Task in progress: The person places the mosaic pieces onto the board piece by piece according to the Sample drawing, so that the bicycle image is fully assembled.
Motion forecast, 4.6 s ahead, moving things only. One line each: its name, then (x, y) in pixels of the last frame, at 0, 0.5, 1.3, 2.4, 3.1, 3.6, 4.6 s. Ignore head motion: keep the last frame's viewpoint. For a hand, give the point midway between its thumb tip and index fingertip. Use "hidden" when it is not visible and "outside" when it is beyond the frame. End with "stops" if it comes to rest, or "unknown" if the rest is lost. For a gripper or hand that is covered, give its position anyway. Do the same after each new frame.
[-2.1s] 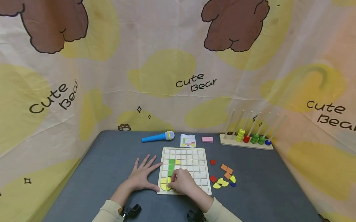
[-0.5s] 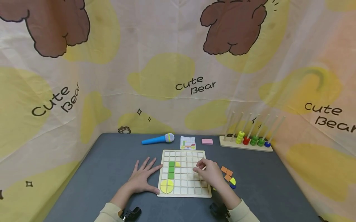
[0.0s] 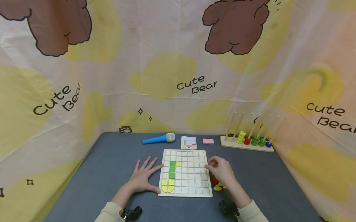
orange square tile: hidden hidden (225, 170) (206, 166) (191, 170) (182, 176) (178, 183)
right hand: (205, 165) (219, 166) (225, 172) (205, 166) (189, 171) (180, 177) (176, 182)

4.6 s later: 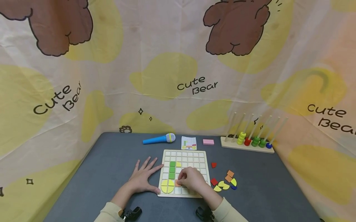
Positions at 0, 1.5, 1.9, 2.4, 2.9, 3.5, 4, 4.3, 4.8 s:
orange square tile: (230, 174) (230, 174) (230, 174) (230, 174) (230, 174) (230, 173) (225, 166) (218, 167) (207, 167)
right hand: (175, 183) (207, 166) (218, 165) (230, 168) (229, 173) (229, 173) (224, 167) (217, 167) (205, 168)

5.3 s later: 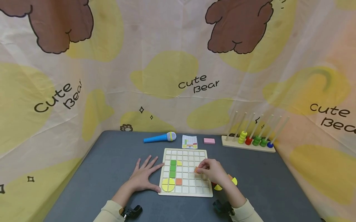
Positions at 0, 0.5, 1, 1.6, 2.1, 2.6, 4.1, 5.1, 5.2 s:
orange square tile: (197, 170) (188, 176) (185, 179) (185, 182) stops
orange square tile: (230, 176) (230, 176) (230, 176) (230, 176) (230, 176) hidden (229, 177) (215, 168) (213, 168)
right hand: (195, 171) (186, 177) (184, 180) (183, 180) (193, 174) (205, 171) (229, 179) (214, 168) (212, 168)

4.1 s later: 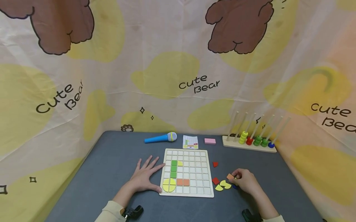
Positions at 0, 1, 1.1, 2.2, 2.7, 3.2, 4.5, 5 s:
orange square tile: (230, 177) (216, 168) (214, 168) (195, 177) (193, 181) stops
right hand: (230, 179) (215, 168) (213, 168) (194, 177) (191, 181) (192, 179) (213, 166) (216, 168)

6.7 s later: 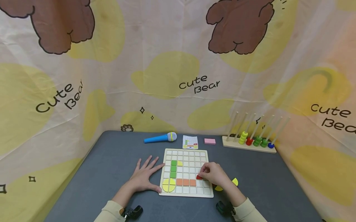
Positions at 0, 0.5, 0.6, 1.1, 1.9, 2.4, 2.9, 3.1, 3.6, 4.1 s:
red square tile: (215, 181) (215, 181) (215, 181) (215, 181) (215, 180) (216, 176) (209, 170) (206, 170) (205, 173) (205, 177)
right hand: (198, 175) (198, 175) (199, 174) (209, 175) (212, 182) (214, 178) (208, 171) (205, 171) (204, 173) (203, 176)

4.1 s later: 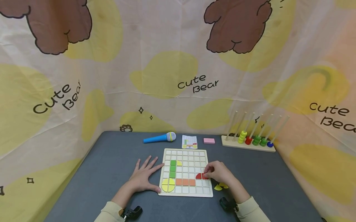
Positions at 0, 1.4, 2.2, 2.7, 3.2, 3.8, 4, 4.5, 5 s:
yellow quarter-circle tile: (218, 187) (217, 185) (213, 170) (203, 170) (200, 180) stops
right hand: (202, 176) (214, 188) (209, 172) (200, 172) (197, 179) (196, 183) (196, 183) (207, 176) (220, 176)

